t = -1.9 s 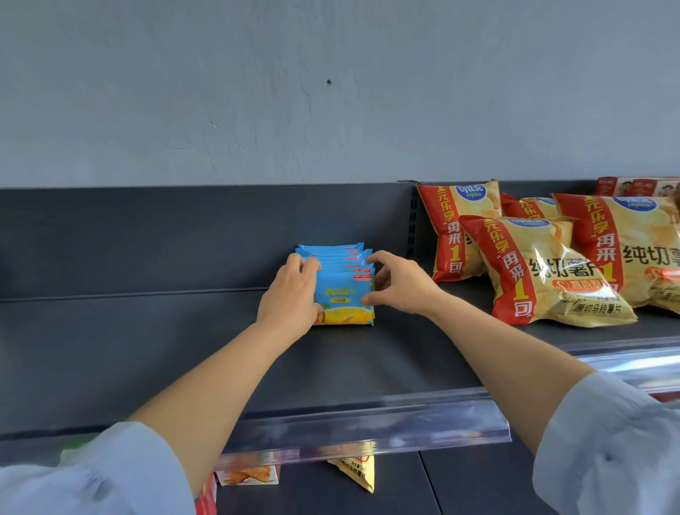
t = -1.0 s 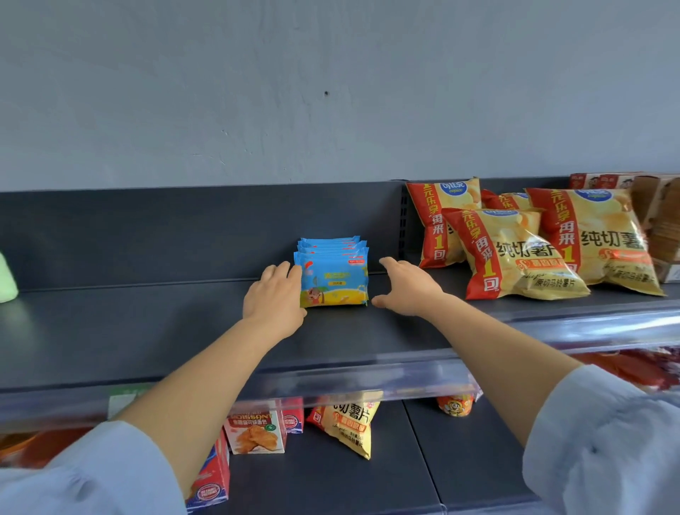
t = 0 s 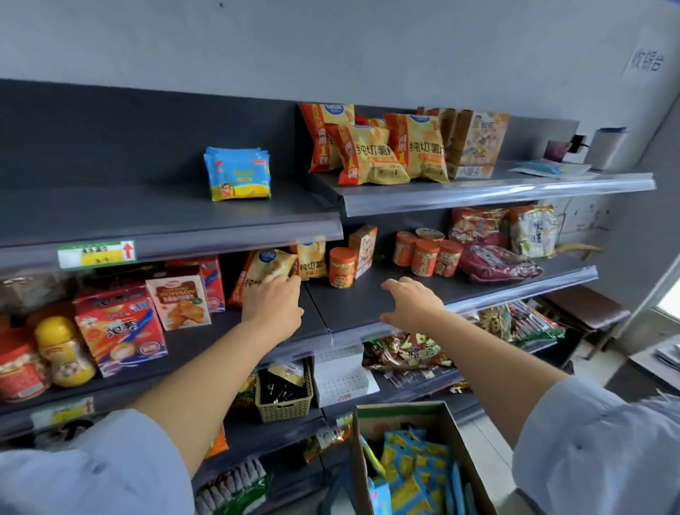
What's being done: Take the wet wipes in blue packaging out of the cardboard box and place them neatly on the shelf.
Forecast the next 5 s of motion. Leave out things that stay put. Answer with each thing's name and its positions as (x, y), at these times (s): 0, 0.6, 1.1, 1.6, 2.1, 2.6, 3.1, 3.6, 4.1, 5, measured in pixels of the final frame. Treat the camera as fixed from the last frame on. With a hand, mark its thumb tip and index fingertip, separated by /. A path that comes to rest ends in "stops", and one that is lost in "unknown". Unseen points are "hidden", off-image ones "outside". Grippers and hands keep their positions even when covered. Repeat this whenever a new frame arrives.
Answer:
blue wet wipes pack: hidden hidden hidden hidden (391, 473) (390, 484) (383, 451) (353, 397) (267, 349) (139, 241)
blue wet wipes pack: hidden hidden hidden hidden hidden (408, 499) (417, 464) (405, 379) (343, 317) (241, 175)
left hand: (302, 303)/(296, 282) (393, 402)/(385, 388) (392, 455)/(390, 452) (380, 487)/(383, 487) (379, 466)/(379, 460) (379, 474)/(385, 465) (373, 437)/(379, 429) (343, 391)/(340, 376) (246, 336)/(250, 327) (113, 222)/(122, 213)
right hand: (380, 315)/(385, 285) (440, 411)/(434, 383) (434, 458)/(427, 435) (420, 501)/(419, 477) (414, 466)/(414, 460) (396, 496)/(393, 461) (433, 457)/(424, 446) (414, 371)/(418, 361) (355, 302)/(358, 294) (265, 161)/(270, 152)

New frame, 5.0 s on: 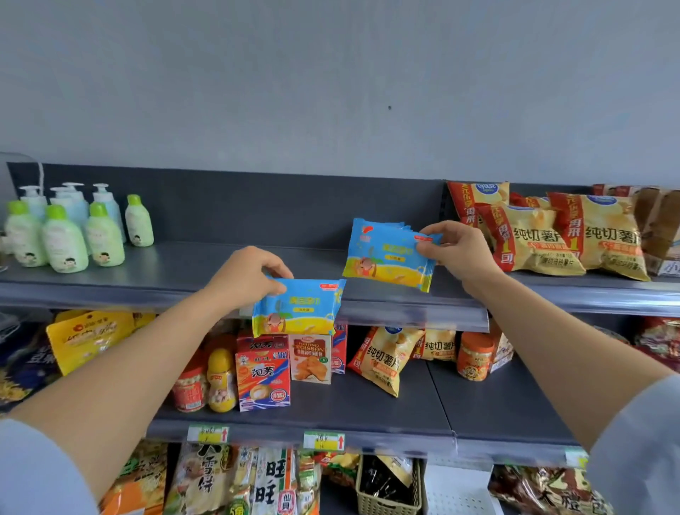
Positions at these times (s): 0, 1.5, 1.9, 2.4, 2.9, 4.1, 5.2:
blue wet wipes pack: (299, 307) (380, 260) (388, 257) stops
blue wet wipes pack: (391, 255) (407, 256) (408, 243) (409, 240) hidden hidden hidden
left hand: (283, 287)/(292, 281) (364, 261)/(370, 241) (368, 252)/(379, 236) (371, 257)/(378, 236) (369, 259)/(380, 232) (382, 386)/(394, 346) outside
right hand: (416, 244)/(422, 235) (410, 248)/(415, 240) (422, 247)/(415, 239) (419, 247)/(415, 232) (423, 256)/(421, 235) (499, 393)/(490, 363) outside

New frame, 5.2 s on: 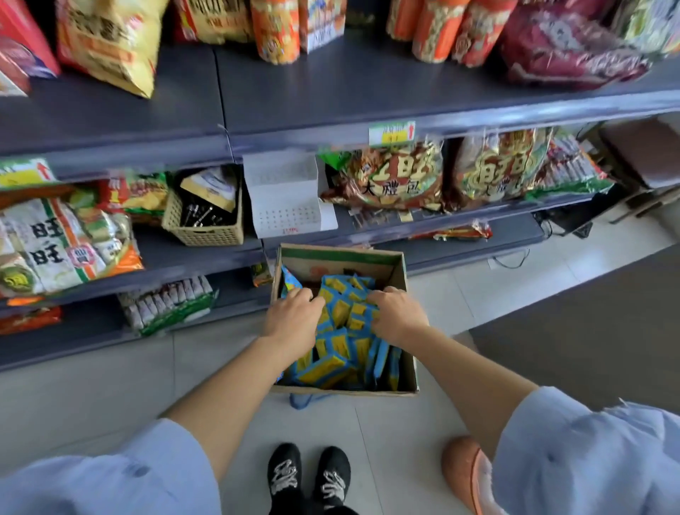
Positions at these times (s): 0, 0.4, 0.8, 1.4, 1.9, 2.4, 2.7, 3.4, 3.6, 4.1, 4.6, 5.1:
blue wet wipes pack: (322, 370) (333, 363) (343, 327) (358, 290) (357, 295) (361, 255) (330, 252) outside outside hidden hidden hidden
blue wet wipes pack: hidden hidden hidden hidden (322, 333) (318, 288) (278, 264) outside outside hidden hidden hidden
left hand: (306, 324)/(317, 305) (332, 368)/(326, 355) (329, 325)/(342, 323) (332, 343)/(336, 325) (316, 327)/(312, 309) (306, 253)/(311, 248) (276, 219)/(275, 203) outside outside unknown
right hand: (379, 317)/(369, 293) (359, 341)/(355, 334) (344, 321)/(344, 324) (367, 280)/(371, 274) (367, 285)/(367, 277) (368, 240)/(362, 229) (311, 223)/(305, 219) (30, 112)/(36, 80) outside unknown

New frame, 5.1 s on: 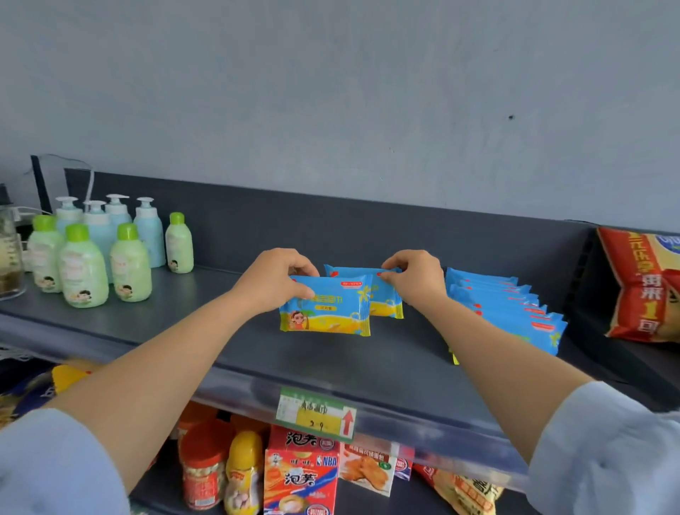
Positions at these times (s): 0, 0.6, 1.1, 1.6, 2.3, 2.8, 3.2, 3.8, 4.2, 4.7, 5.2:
blue wet wipes pack: (372, 290) (355, 275) (358, 267) (361, 264) hidden hidden hidden hidden hidden hidden hidden
blue wet wipes pack: (326, 305) (325, 291) (333, 288) (339, 283) (352, 277) (352, 276) stops
left hand: (313, 292)/(317, 279) (316, 279)/(321, 269) (324, 281)/(335, 256) (329, 276)/(337, 254) (338, 272)/(345, 249) (324, 276)/(334, 239) (317, 288)/(325, 250) (308, 332)/(317, 279) (348, 471)/(362, 394) outside outside
right hand: (382, 269)/(384, 265) (374, 262)/(373, 258) (374, 263)/(374, 253) (380, 263)/(377, 252) (380, 268)/(378, 254) (381, 279)/(389, 257) (379, 292)/(385, 269) (412, 342)/(414, 310) outside/(542, 448) outside unknown

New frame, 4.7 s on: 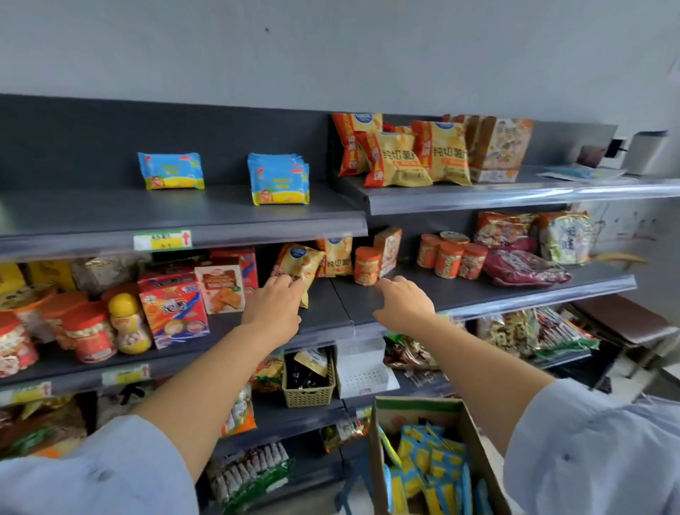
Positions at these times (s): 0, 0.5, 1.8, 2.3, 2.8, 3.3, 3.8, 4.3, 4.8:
blue wet wipes pack: hidden hidden hidden (416, 472) (425, 509) (428, 468) (423, 440) (348, 396) (205, 351)
blue wet wipes pack: hidden hidden (470, 506) (437, 475) (435, 476) (449, 437) (432, 403) (373, 356) (264, 303)
left hand: (300, 313)/(299, 286) (388, 392)/(389, 370) (460, 493)/(462, 494) (417, 454)/(420, 452) (418, 494)/(412, 469) (420, 449)/(420, 440) (405, 422)/(413, 408) (331, 382)/(338, 377) (181, 336)/(190, 323)
right hand: (380, 310)/(380, 290) (448, 393)/(442, 371) (470, 475)/(466, 474) (445, 456)/(433, 441) (434, 479)/(445, 468) (455, 418)/(456, 428) (435, 419)/(436, 407) (387, 354)/(377, 341) (273, 290)/(270, 279)

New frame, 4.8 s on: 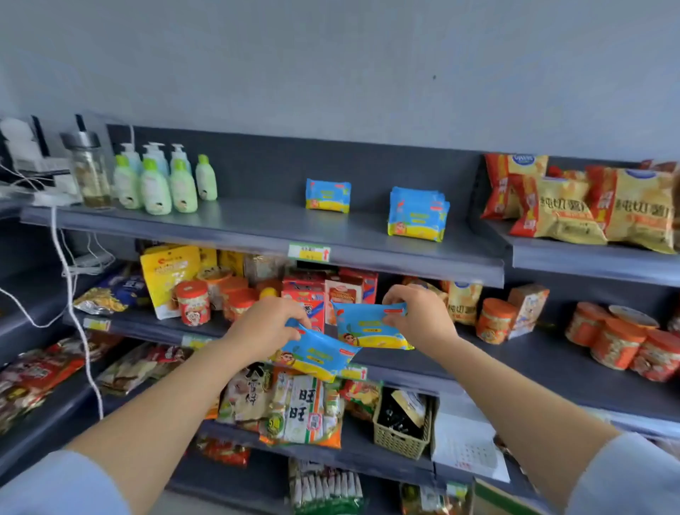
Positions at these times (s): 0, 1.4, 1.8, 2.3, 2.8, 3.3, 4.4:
blue wet wipes pack: (316, 353) (302, 208) (304, 201) (309, 200) (315, 202) (323, 199) (321, 194)
blue wet wipes pack: (374, 326) (335, 202) (331, 197) (330, 192) (331, 190) (331, 188) hidden
left hand: (301, 333)/(310, 324) (287, 195)/(290, 189) (291, 188)/(293, 184) (296, 187)/(299, 184) (306, 194)/(307, 180) (311, 190)/(311, 179) (306, 203)/(302, 186)
right hand: (385, 316)/(385, 305) (339, 192)/(341, 186) (335, 188)/(337, 184) (335, 188)/(342, 180) (341, 196)/(346, 188) (347, 197)/(347, 187) (357, 208)/(354, 198)

